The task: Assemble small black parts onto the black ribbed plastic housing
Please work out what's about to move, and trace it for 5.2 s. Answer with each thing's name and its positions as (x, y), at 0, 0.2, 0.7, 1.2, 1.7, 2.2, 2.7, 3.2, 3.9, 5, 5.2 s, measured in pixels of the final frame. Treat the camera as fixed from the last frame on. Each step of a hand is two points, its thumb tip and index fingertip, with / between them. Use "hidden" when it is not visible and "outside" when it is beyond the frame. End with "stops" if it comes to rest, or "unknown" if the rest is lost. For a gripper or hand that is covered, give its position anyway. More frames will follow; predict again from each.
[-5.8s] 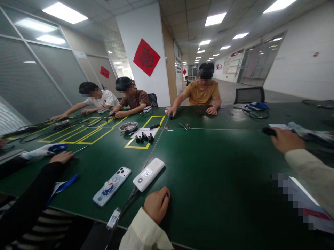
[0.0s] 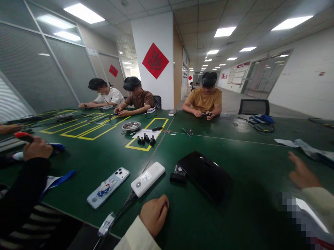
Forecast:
black ribbed plastic housing: (205, 175) (205, 175) (205, 175) (205, 175) (205, 175) (208, 173) (201, 173) (203, 173) (205, 174) (211, 174) (210, 171)
small black plastic bracket: (178, 174) (178, 174) (178, 174) (179, 175) (184, 175) (184, 175) (176, 175) (176, 176) (212, 154) (213, 161) (219, 164)
left hand: (165, 204)/(167, 209) (165, 203)/(167, 208) (166, 205)/(168, 208) (168, 213)/(172, 214) (175, 203)/(173, 198) (200, 190)/(206, 183) (204, 185)/(207, 181) unknown
right hand: (287, 169)/(289, 154) (231, 199)/(213, 184) (193, 215)/(174, 206) (187, 179)/(178, 170) (193, 188)/(184, 175) (217, 157)/(205, 152) (175, 179)/(168, 167) (174, 177)/(163, 158) (213, 149)/(206, 140) (212, 152)/(209, 150) (219, 154)/(216, 152)

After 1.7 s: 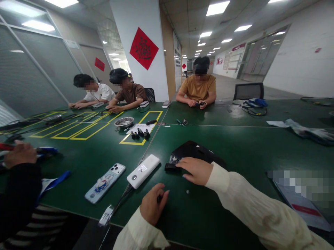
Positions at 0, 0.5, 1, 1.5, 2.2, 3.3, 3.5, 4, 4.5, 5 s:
black ribbed plastic housing: (199, 156) (195, 161) (190, 161) (191, 162) (193, 162) (199, 161) (200, 158) (205, 161) (214, 161) (206, 162)
small black plastic bracket: (173, 165) (173, 165) (169, 166) (168, 167) (202, 142) (204, 149) (210, 151) (218, 157) (225, 160) (217, 166)
small silver screw: (188, 192) (188, 192) (188, 192) (188, 192) (188, 192) (188, 192) (188, 192) (188, 190) (190, 173) (192, 158)
left hand: (167, 191)/(166, 187) (193, 177)/(198, 171) (196, 173)/(199, 168) unknown
right hand: (184, 176)/(175, 165) (202, 144)/(192, 141) (167, 170)/(161, 159) (167, 168)/(155, 151) (203, 137)/(197, 130) (203, 141)/(201, 139) (210, 142)/(207, 140) (219, 151)/(215, 151) (222, 154)/(218, 153) (215, 158)/(211, 156)

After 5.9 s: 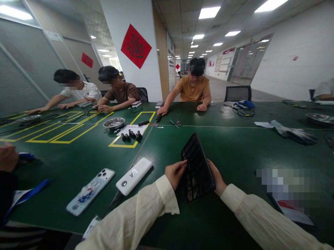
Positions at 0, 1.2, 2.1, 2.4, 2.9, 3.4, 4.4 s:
black ribbed plastic housing: (197, 169) (196, 169) (197, 168) (197, 168) (197, 168) (193, 168) (189, 169)
left hand: (185, 166)/(187, 162) (185, 167)/(188, 163) (187, 168)/(179, 153) (186, 168)/(178, 153) (186, 167)/(179, 154) (183, 166)/(185, 164) (183, 166)/(182, 175)

